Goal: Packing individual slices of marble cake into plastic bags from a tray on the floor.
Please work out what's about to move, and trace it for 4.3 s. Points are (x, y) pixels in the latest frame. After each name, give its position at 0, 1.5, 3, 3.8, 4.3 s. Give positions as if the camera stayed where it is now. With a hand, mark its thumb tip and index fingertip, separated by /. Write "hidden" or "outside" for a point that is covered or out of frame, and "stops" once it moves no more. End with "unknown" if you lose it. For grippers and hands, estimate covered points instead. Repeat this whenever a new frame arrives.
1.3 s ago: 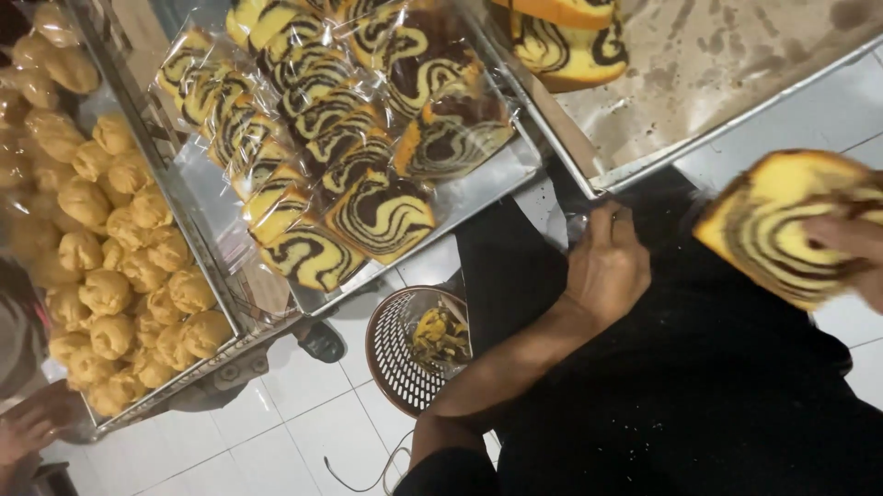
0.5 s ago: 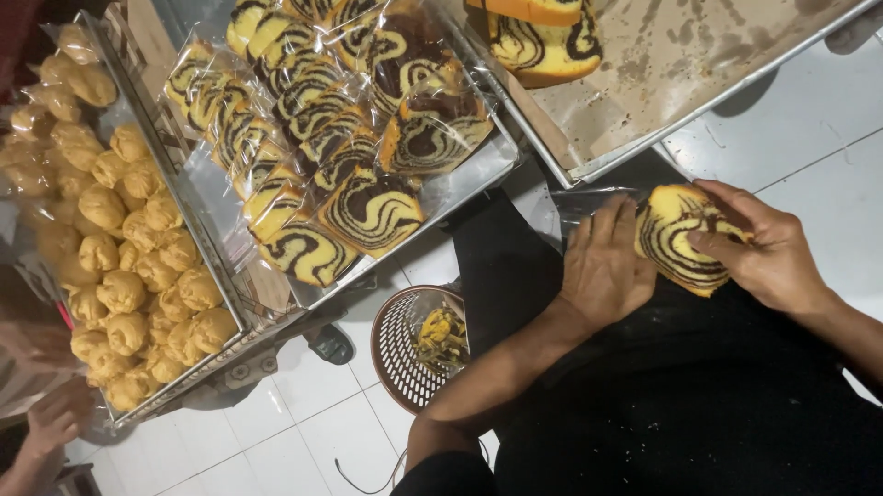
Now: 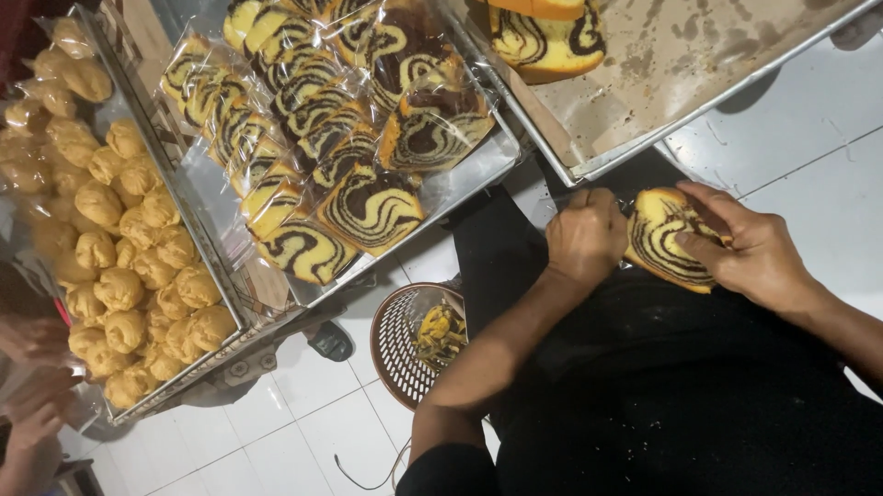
marble cake slice: (673, 240) (638, 214) (666, 245) (660, 240) (651, 257)
clear plastic bag: (621, 218) (605, 209) (651, 270) (652, 267) (646, 274)
left hand: (609, 212)/(605, 206) (589, 226)/(611, 192) (630, 264)/(630, 264) (632, 287)/(632, 280) (618, 312)/(616, 310)
right hand: (684, 247)/(682, 185) (672, 226)/(654, 207) (688, 247)/(655, 221) (669, 239)/(642, 227) (653, 271)/(631, 264)

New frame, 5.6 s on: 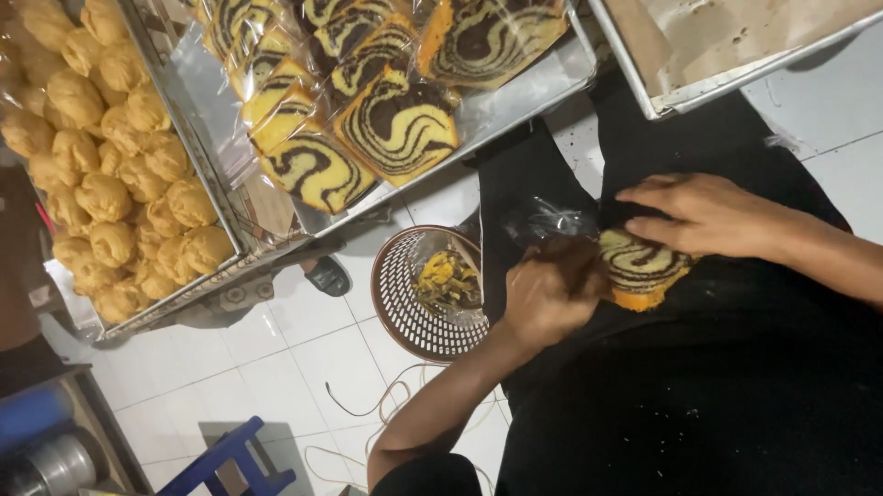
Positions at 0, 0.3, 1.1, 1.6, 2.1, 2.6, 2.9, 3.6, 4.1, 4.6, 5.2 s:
marble cake slice: (643, 265) (625, 255) (710, 199) (716, 198) (700, 199) (704, 193) (707, 194) (718, 185) (739, 177) (736, 172) (755, 174)
clear plastic bag: (568, 231) (557, 232) (664, 152) (675, 155) (665, 167) (658, 171) (653, 172) (661, 171) (654, 167) (677, 178) (690, 188)
left hand: (596, 272)/(595, 251) (572, 263)/(573, 250) (658, 180)/(657, 168) (652, 159)/(650, 158) (629, 184)/(628, 178) (631, 199)/(627, 204) (633, 204)/(632, 210) (646, 212)/(651, 216) (681, 230)/(676, 235) (612, 118)/(594, 150) (634, 171)/(628, 159)
right hand: (640, 230)/(627, 199) (603, 235)/(590, 208) (731, 189)/(733, 126) (734, 187)/(738, 135) (730, 184)/(736, 142) (735, 172)/(738, 136) (786, 192)/(758, 151) (795, 160)/(757, 170) (778, 171)/(765, 148) (771, 162)/(755, 135) (801, 158)/(792, 162)

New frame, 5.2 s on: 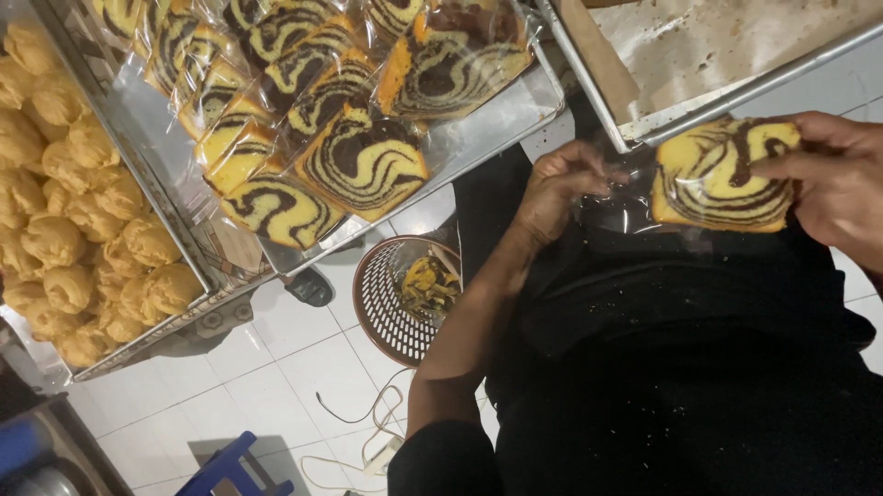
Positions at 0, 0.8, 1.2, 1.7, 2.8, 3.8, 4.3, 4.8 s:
marble cake slice: (726, 175) (735, 174) (743, 188) (865, 193) (812, 275) (757, 280) (751, 241) (751, 240)
clear plastic bag: (662, 196) (693, 192) (724, 197) (836, 210) (845, 271) (757, 245) (750, 210) (753, 215)
left hand: (606, 184)/(599, 172) (672, 227)/(696, 165) (690, 235)/(692, 192) (754, 308)/(769, 231) outside (685, 235)/(698, 174) (686, 201)/(649, 158) (668, 183)/(670, 187)
right hand: (770, 159)/(761, 162) (776, 193)/(762, 172) (854, 158)/(824, 105) (869, 247)/outside outside (862, 173)/outside (782, 193)/(765, 150) (807, 195)/(783, 174)

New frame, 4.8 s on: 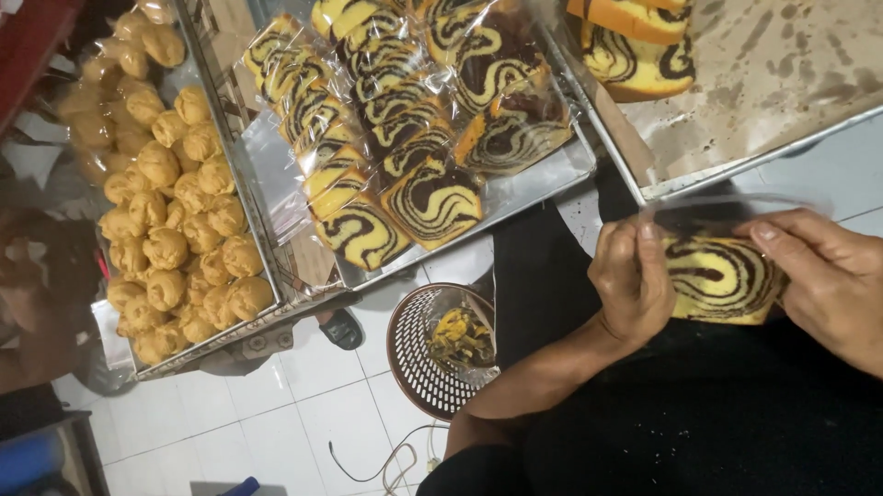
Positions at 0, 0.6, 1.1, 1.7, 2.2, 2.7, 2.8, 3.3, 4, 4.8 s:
marble cake slice: (720, 278) (743, 276) (753, 274) (739, 286) (746, 282) (742, 281) (743, 282) (727, 288) (748, 283) hidden
clear plastic bag: (720, 259) (743, 259) (756, 254) (739, 264) (743, 265) (738, 268) (740, 269) (722, 277) (744, 270) (738, 275)
left hand: (652, 226)/(654, 229) (687, 246)/(683, 237) (701, 244)/(704, 243) (698, 245)/(699, 239) (704, 251)/(707, 239) (706, 251)/(697, 234) (707, 252)/(698, 237) (695, 250)/(699, 239) (714, 255)/(725, 251) (739, 273)/(737, 274)
right hand: (764, 252)/(745, 236) (798, 247)/(780, 233) (816, 268)/(817, 235) (734, 233)/(722, 199) (744, 241)/(725, 219) (739, 232)/(729, 230) (738, 231)/(731, 233) (734, 242)/(719, 229) (761, 229)/(771, 229) (755, 264)/(766, 270)

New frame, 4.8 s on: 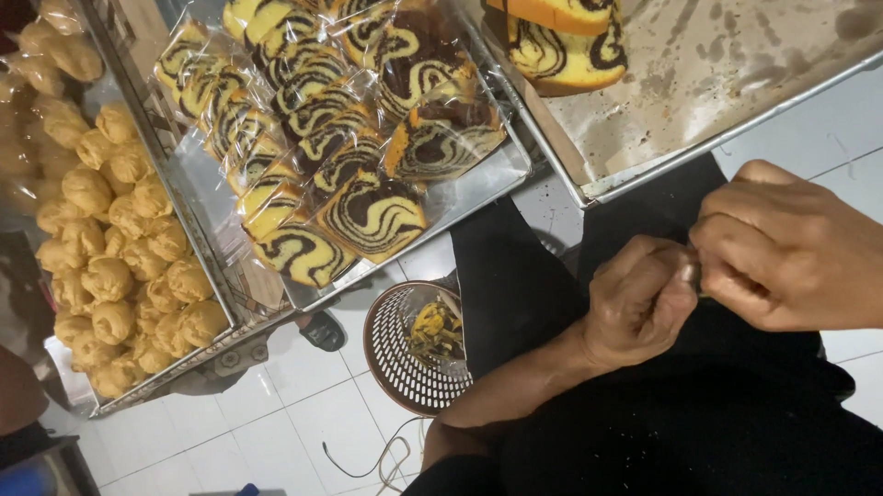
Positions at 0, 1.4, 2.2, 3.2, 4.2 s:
clear plastic bag: (694, 269) (714, 291) (708, 284) (723, 282) (695, 279)
left hand: (692, 270)/(692, 270) (703, 286)/(698, 287) (704, 298)/(698, 294) (690, 294)/(688, 282) (660, 284)/(660, 297)
right hand: (713, 252)/(723, 260) (733, 271)/(730, 283) (730, 275)/(728, 288) (755, 281)/(751, 271) unknown

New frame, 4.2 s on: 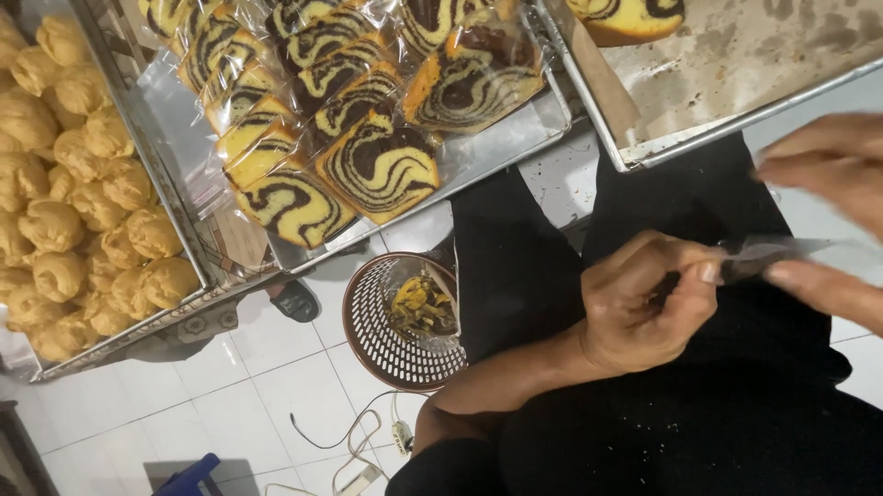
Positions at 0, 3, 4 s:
clear plastic bag: (756, 258) (696, 219) (689, 231)
left hand: (709, 263)/(717, 276) (716, 269)/(710, 260) (630, 184)/(641, 178)

